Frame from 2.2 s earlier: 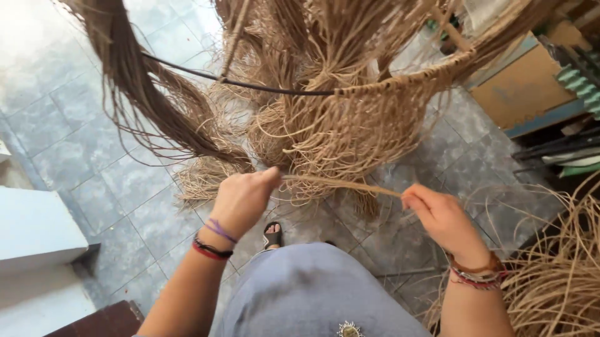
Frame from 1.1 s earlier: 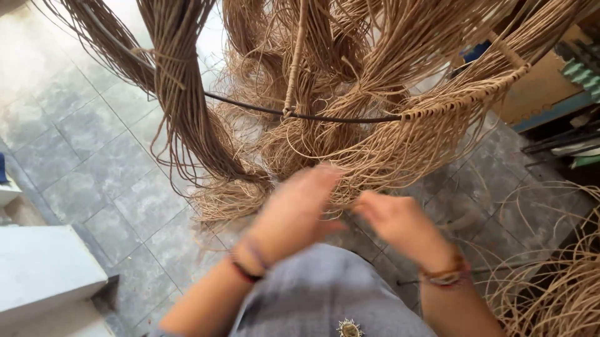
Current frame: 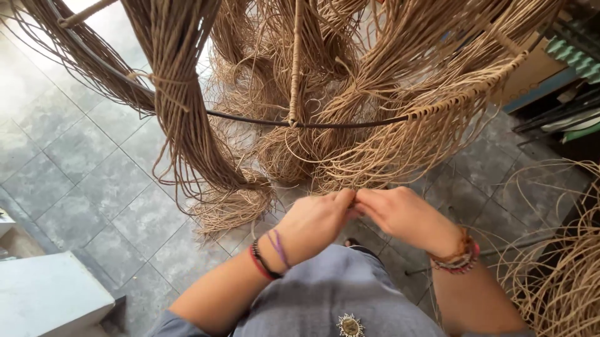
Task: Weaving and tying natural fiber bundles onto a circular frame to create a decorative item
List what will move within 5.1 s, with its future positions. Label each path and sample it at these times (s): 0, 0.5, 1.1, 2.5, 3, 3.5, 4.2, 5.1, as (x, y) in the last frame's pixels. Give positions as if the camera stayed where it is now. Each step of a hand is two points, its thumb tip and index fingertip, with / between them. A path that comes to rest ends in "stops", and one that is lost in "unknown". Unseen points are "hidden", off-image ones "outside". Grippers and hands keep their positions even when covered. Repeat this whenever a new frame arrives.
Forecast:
tan fiber strand: (354, 201) (352, 191) (335, 115) (384, 126) (366, 144) (355, 152) (359, 157) (356, 149)
left hand: (354, 213)/(351, 207) (334, 195)/(325, 199) (347, 167)/(354, 144) (377, 122)/(375, 118) (376, 169)/(374, 166) (345, 164)/(341, 182) (368, 172)/(365, 180) (372, 169)/(371, 149)
right hand: (361, 206)/(357, 206) (376, 197)/(382, 204) (376, 121)/(366, 101) (389, 151)/(391, 133) (371, 158)/(368, 162) (368, 154)/(363, 155) (372, 165)/(365, 163) (369, 158)/(362, 148)

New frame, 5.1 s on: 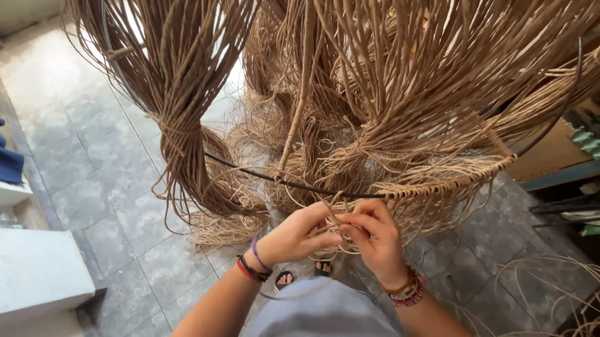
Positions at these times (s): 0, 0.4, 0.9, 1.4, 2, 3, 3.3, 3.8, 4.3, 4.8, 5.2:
tan fiber strand: (333, 215) (328, 217) (327, 215) (325, 221) (324, 223) (338, 217) (340, 216) (331, 217) (331, 219) (343, 212) (384, 203)
circular metal frame with tied fiber bundles: (361, 196) (361, 196) (361, 196) (361, 196) (361, 196) (361, 196) (361, 196) (361, 196) (355, 208) (355, 208) (362, 200)
left hand: (341, 240)/(348, 218) (321, 247)/(313, 248) (341, 231)/(335, 248) (327, 255)/(317, 252) (312, 240)/(290, 256) (282, 137)/(294, 175) (292, 131)/(303, 170) (318, 285)/(330, 291) (332, 208)/(334, 203) (337, 208)/(327, 206) (381, 207)/(373, 202)
right hand: (343, 226)/(340, 215) (340, 227)/(338, 217) (342, 224)/(337, 215) (339, 225)/(335, 216) (344, 228)/(340, 220) (345, 236)/(338, 243) (342, 239)/(337, 248) (339, 226)/(309, 225) (336, 213)/(335, 238) (364, 241)/(359, 225) (393, 202)/(394, 192)

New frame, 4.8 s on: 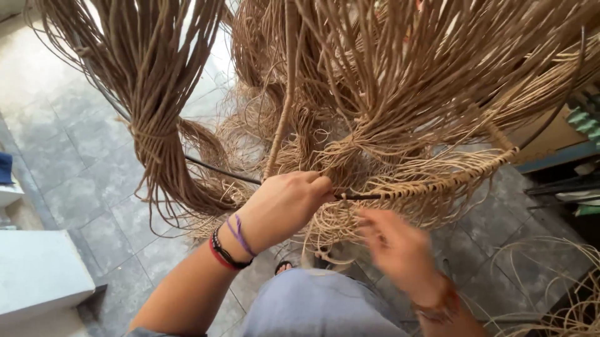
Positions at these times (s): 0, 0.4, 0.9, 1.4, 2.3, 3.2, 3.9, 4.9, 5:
tan fiber strand: (339, 200) (381, 190) hidden hidden hidden hidden hidden hidden hidden
circular metal frame with tied fiber bundles: (351, 197) (358, 187) (365, 191) stops
left hand: (332, 197)/(323, 195) (378, 194)/(369, 189) (413, 246)/(408, 241) outside outside outside outside outside outside
right hand: (361, 229)/(356, 213) (390, 188)/(392, 178) (409, 262)/(413, 237) outside outside outside outside outside outside

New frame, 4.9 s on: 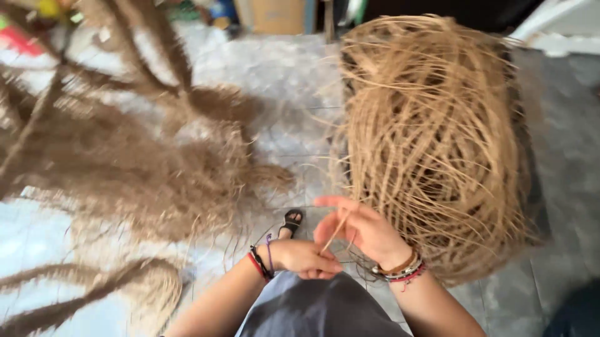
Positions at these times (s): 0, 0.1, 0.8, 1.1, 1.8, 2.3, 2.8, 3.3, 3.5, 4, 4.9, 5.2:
tan fiber strand: (336, 232) (323, 243) (190, 220) (172, 222) (99, 282) (137, 271) (122, 268) (111, 281) (80, 269) (87, 284) (41, 298) (19, 273)
left hand: (344, 266)/(324, 276) (332, 271)/(312, 282) (204, 232)/(220, 245) (195, 285)/(188, 270) (35, 278)/(65, 264) (120, 288)/(128, 282) (127, 279)/(88, 239) (106, 292)/(92, 256) (33, 335)/(39, 325) (59, 336)/(68, 327) outside/(5, 307) (1, 320)/outside
right hand: (339, 210)/(315, 198) (323, 210)/(300, 215) (213, 244)/(200, 230) (172, 231)/(170, 249) (136, 293)/(146, 307) (139, 273)/(158, 276) (127, 266)/(142, 266) (114, 280)/(131, 273) (137, 224)/(156, 228) (116, 255)/(133, 256) (65, 287)/(90, 284) (63, 256)/(73, 254)

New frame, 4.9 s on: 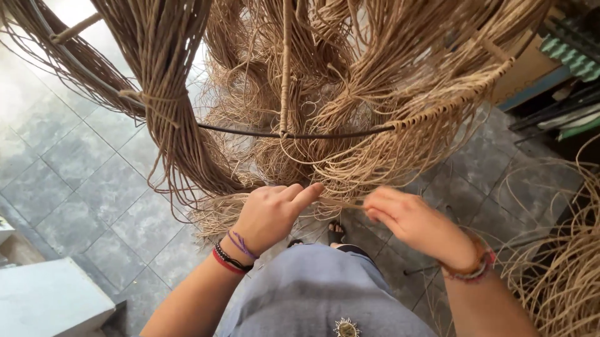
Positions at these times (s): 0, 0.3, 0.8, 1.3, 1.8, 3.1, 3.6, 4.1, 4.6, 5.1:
tan fiber strand: (345, 204) (354, 177) (335, 123) (370, 164) (374, 145) (370, 164) (361, 164) (362, 166) (359, 168) (366, 156)
left hand: (304, 199)/(318, 190) (328, 202)/(329, 170) (346, 158)/(337, 129) (371, 201)/(360, 201) (371, 132)/(370, 123) (349, 185)/(335, 193) (309, 207)/(306, 212) (304, 217)/(302, 191) (302, 210)/(288, 201) (349, 139)/(373, 150)
right hand: (365, 210)/(374, 221) (378, 187)/(381, 190) (362, 120)/(355, 118) (385, 170)/(374, 159) (380, 156)/(377, 146) (381, 162)/(373, 165) (374, 165)/(367, 167) (374, 162)/(364, 170) (375, 168)/(366, 171) (372, 162)/(367, 160)

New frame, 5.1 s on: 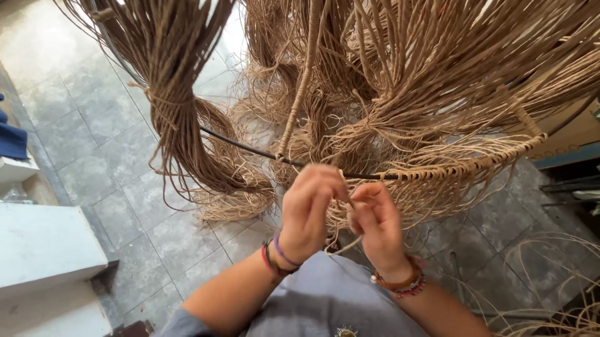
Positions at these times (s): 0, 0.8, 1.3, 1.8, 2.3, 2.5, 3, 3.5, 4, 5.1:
tan fiber strand: (349, 198) (339, 194) (334, 192) (340, 186) (348, 178) (398, 178) hidden hidden hidden hidden
circular metal frame with tied fiber bundles: (367, 177) (367, 177) (367, 177) (367, 181) (368, 176) (375, 176) (412, 210) hidden hidden hidden
left hand: (325, 183)/(351, 198) (284, 102)/(286, 141) (316, 239)/(334, 235) (337, 183)/(334, 176) (349, 180)/(339, 177) (389, 183)/(385, 178) (439, 261)/(442, 251) outside outside outside
right hand: (359, 202)/(354, 199) (345, 206)/(349, 229) (327, 193)/(324, 203) (341, 188)/(336, 208) (408, 176)/(415, 155) (402, 182)/(409, 169) (449, 291)/(458, 261) outside outside outside

